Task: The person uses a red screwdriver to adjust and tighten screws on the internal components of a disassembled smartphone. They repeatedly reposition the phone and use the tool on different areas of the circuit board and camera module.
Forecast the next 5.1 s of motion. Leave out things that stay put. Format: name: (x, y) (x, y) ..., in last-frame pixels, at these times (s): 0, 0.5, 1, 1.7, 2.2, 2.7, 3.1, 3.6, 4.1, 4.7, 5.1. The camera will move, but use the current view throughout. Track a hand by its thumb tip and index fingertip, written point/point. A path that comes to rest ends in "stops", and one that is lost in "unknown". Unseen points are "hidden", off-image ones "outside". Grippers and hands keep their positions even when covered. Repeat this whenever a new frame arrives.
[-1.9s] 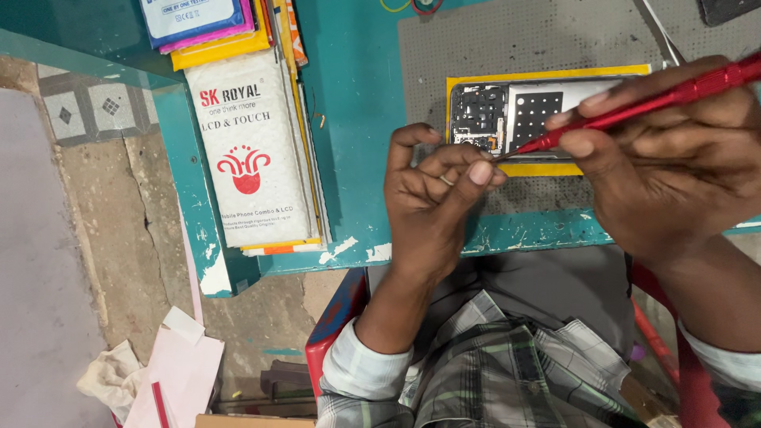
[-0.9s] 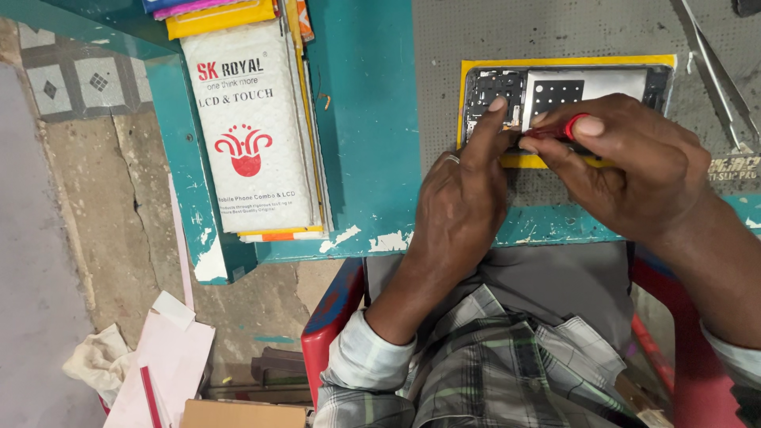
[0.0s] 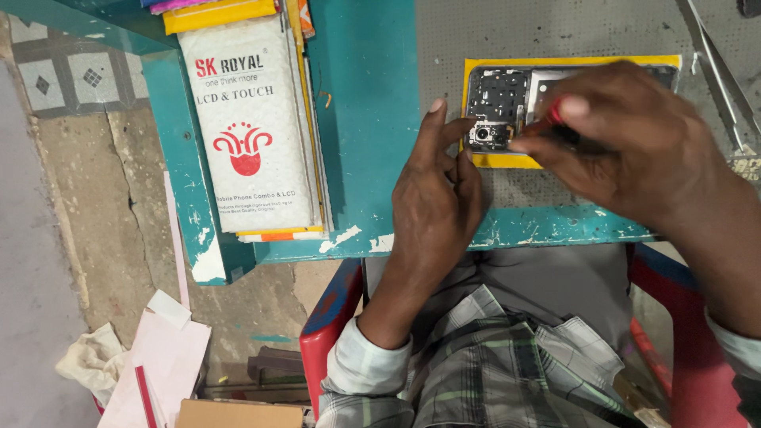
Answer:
red screwdriver: (543, 121) (552, 124) (549, 123) (548, 123) (656, 4) (660, 18) stops
disassembled smartphone: (559, 105) (559, 105) (559, 105) (559, 105) (559, 105) (562, 111) (558, 113) (564, 119) (573, 125) (581, 141) (644, 55)
left hand: (467, 155)/(432, 105) (463, 155)/(423, 100) (466, 155)/(424, 100) (464, 153)/(423, 98) (489, 168)/(506, 103) (487, 167)/(490, 117) (475, 159)/(457, 109) (471, 160)/(456, 114) (472, 167)/(456, 124) (473, 187)/(429, 159) (467, 181)/(414, 147)
right hand: (534, 153)/(568, 102) (530, 152)/(570, 92) (534, 148)/(559, 90) (522, 142)/(555, 91) (655, 23)/outside (555, 169)/(570, 72) (551, 173)/(562, 87) (555, 174)/(572, 100) (561, 181)/(584, 101) (569, 200)/(607, 119) (742, 81)/(625, 27)

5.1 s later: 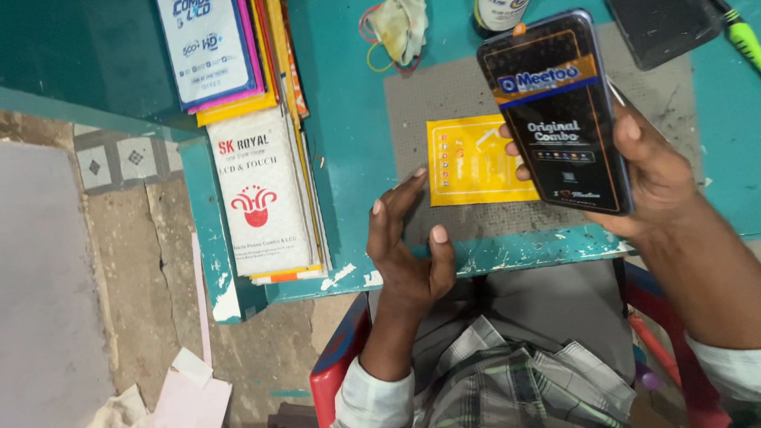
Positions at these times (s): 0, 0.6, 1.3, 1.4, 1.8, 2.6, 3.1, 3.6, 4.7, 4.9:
red screwdriver: (573, 84) (573, 84) (573, 84) (573, 84) (573, 84) (573, 84) (573, 84) (553, 82) hidden hidden
disassembled smartphone: (555, 115) (563, 107) (555, 116) (556, 115) (558, 115) (560, 124) (519, 159) stops
left hand: (438, 222)/(382, 199) (443, 223)/(384, 199) (530, 205)/(502, 136) (489, 159)/(425, 101) (475, 164)/(415, 107) (436, 160)/(378, 118) (428, 163)/(377, 116) (520, 214)/(459, 115) (403, 233)/(345, 144) (405, 236)/(348, 146)
right hand: (627, 130)/(544, 94) (644, 92)/(542, 95) (636, 98)/(530, 87) (634, 96)/(520, 92) (635, 94)/(524, 108) (600, 159)/(553, 120) (614, 159)/(642, 97) (551, 91)/(549, 79) (646, 3)/(656, 24) (639, 7)/(648, 26)

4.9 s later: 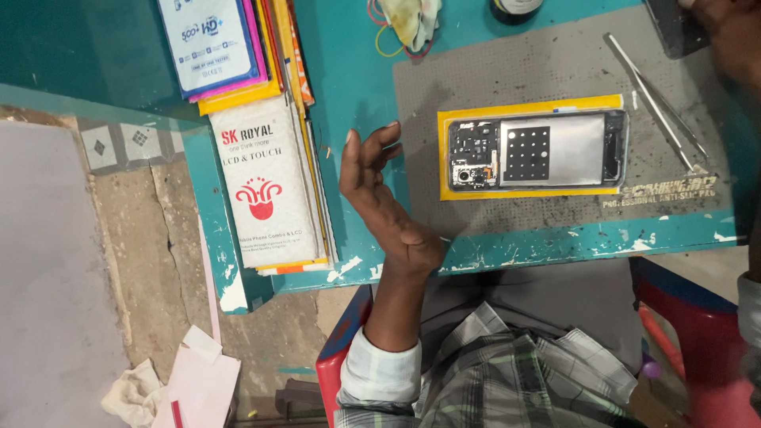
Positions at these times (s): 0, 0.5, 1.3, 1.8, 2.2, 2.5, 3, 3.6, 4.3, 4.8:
red screwdriver: hidden hidden (539, 208) (545, 296) (599, 276) (682, 167) (736, 206) (759, 174) outside (630, 236)
left hand: (416, 235)/(357, 138) (424, 225)/(367, 140) (513, 215)/(519, 207) (496, 264)/(504, 266) (504, 247)/(512, 244) (522, 236)/(525, 225) (546, 197)/(546, 186) outside (628, 112)/(616, 114) (506, 258)/(508, 251)
right hand: outside/(679, 5) outside/(674, 3) (543, 211)/(546, 185) (535, 278)/(531, 266) (559, 246)/(564, 230) (670, 184)/(662, 173) (711, 212)/outside (724, 184)/outside (746, 182)/outside (607, 231)/(711, 216)

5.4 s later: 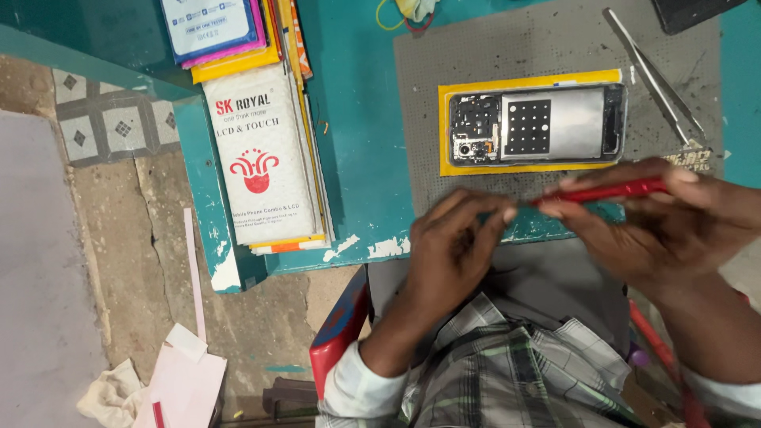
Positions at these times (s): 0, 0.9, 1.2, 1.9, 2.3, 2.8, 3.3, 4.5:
red screwdriver: (601, 193) (507, 148) (506, 150) (500, 136) (506, 136) (502, 135) (502, 143) (592, 113)
left hand: (506, 214)/(506, 205) (482, 190)/(482, 154) (480, 189)/(481, 155) (477, 179)/(441, 104) (477, 177)/(439, 103) (478, 177)/(435, 108) (478, 176)/(429, 106) (485, 174)/(453, 102)
right hand: (560, 198)/(659, 152) (500, 171)/(518, 128) (502, 171)/(517, 129) (502, 165)/(516, 118) (496, 160)/(507, 108) (494, 163)/(513, 119) (505, 163)/(515, 123) (591, 119)/(628, 54)

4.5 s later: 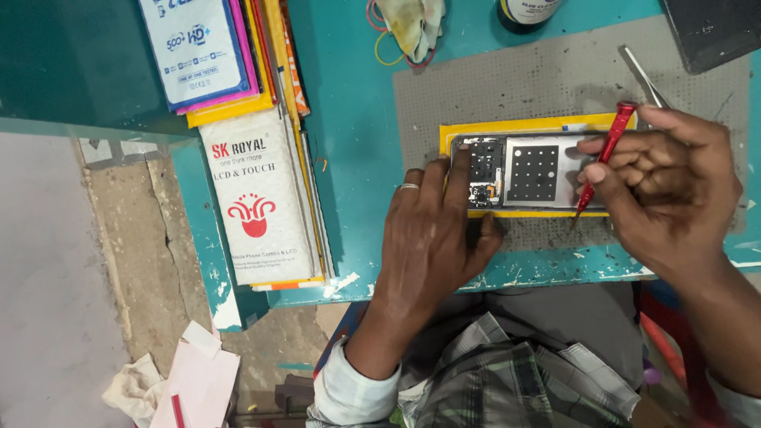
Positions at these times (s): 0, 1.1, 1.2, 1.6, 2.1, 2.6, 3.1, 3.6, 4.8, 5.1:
red screwdriver: (602, 160) (746, 13) (735, 15) outside (518, 124) (508, 128) (503, 125) (519, 117) stops
disassembled smartphone: (545, 172) (542, 170) (541, 168) (539, 170) (526, 176) (521, 176) (522, 180) (526, 177) (540, 173) (540, 173)
left hand: (487, 218)/(454, 145) (489, 219)/(468, 147) (488, 219)/(465, 145) (484, 212)/(454, 128) (483, 205)/(444, 119) (484, 206)/(444, 118) (482, 204)/(440, 116) (482, 206)/(439, 116) (484, 200)/(435, 83) (487, 198)/(435, 84)
right hand: (600, 164)/(642, 105) (710, 40)/(744, 15) (711, 38)/(734, 13) (706, 39)/(727, 0) (508, 137)/(509, 83) (509, 144)/(499, 88) (500, 139)/(493, 82) (509, 138)/(508, 83) (506, 125)/(539, 86) (505, 125)/(533, 86)

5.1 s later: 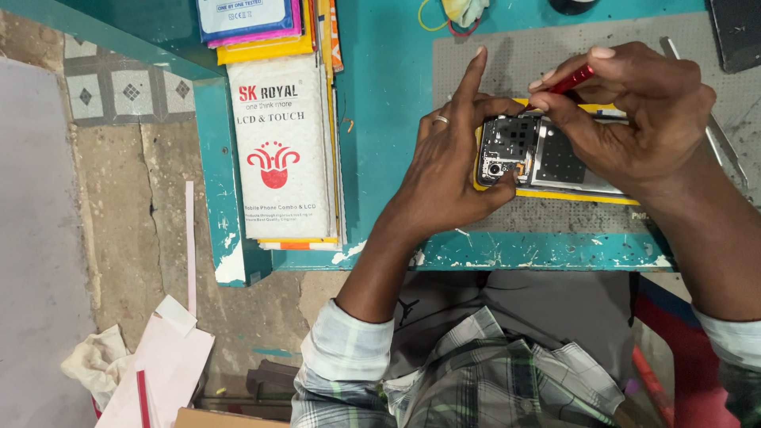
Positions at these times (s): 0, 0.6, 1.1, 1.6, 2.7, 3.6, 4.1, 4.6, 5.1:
red screwdriver: (562, 84) (547, 88) (546, 89) (545, 89) outside (671, 84) (575, 108) (563, 120) (587, 118)
left hand: (507, 182)/(477, 55) (511, 185)/(475, 53) (522, 203)/(472, 57) (523, 204)/(471, 57) (511, 201)/(458, 58) (520, 203)/(468, 60) (523, 204)/(474, 58) stops
right hand: (545, 101)/(593, 50) (525, 112)/(557, 56) (521, 111)/(553, 58) (523, 110)/(546, 60) outside (753, 10)/(751, 9) (552, 120)/(567, 61) (555, 123)/(559, 82) (561, 129)/(568, 66)

